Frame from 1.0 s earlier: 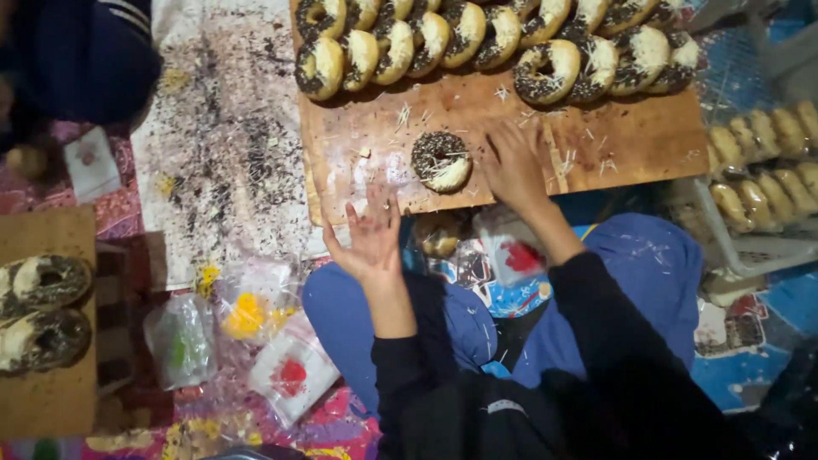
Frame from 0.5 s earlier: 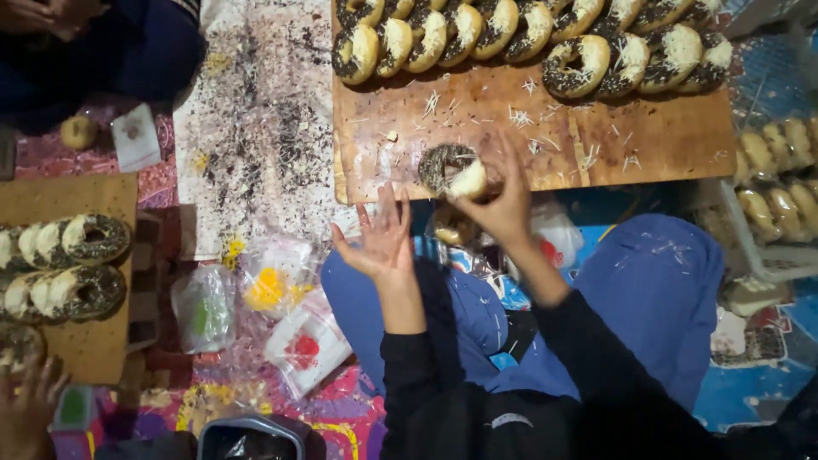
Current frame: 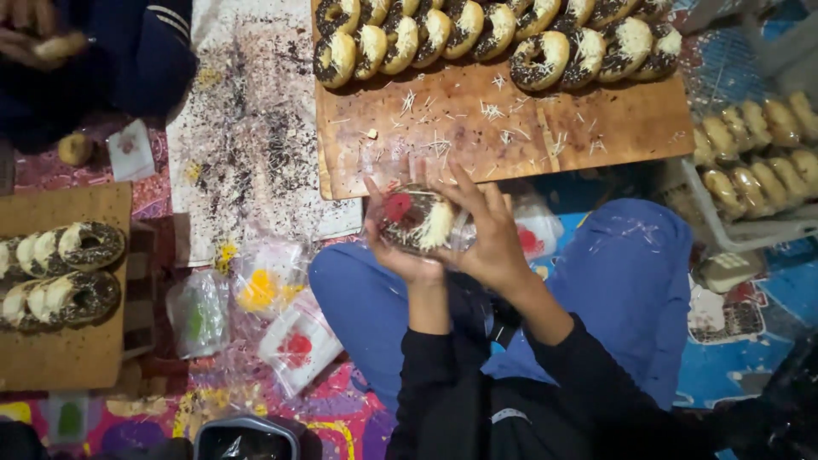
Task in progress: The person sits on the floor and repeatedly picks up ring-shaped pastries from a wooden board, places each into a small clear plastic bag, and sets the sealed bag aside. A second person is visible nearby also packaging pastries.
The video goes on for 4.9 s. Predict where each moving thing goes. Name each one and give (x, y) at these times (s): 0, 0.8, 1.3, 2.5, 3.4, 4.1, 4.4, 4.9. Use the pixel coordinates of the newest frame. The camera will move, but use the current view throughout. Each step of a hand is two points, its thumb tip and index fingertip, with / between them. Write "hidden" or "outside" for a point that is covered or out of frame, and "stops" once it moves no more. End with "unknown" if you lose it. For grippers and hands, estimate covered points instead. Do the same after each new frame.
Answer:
chocolate and cheese donut: (417, 218) (507, 302) (486, 289) (408, 282) hidden hidden hidden hidden
clear plastic bag with red logo: (409, 213) (517, 288) (496, 281) (409, 276) hidden hidden hidden hidden
clear plastic bag with red logo: hidden hidden hidden (512, 223) (512, 223) (495, 234) (499, 228) (689, 160)
left hand: (368, 226)/(369, 176) (494, 262)/(501, 252) (458, 255)/(462, 256) (368, 242)/(373, 254) (422, 224)/(402, 215) (403, 287)/(362, 271) (491, 272)/(466, 248) (606, 248)/(600, 207)
right hand: (431, 261)/(454, 170) (489, 245)/(486, 226) (487, 252)/(492, 233) (416, 227)/(404, 236) (523, 223)/(523, 216) (511, 227)/(508, 223) (513, 245)/(509, 239) (596, 207)/(603, 167)

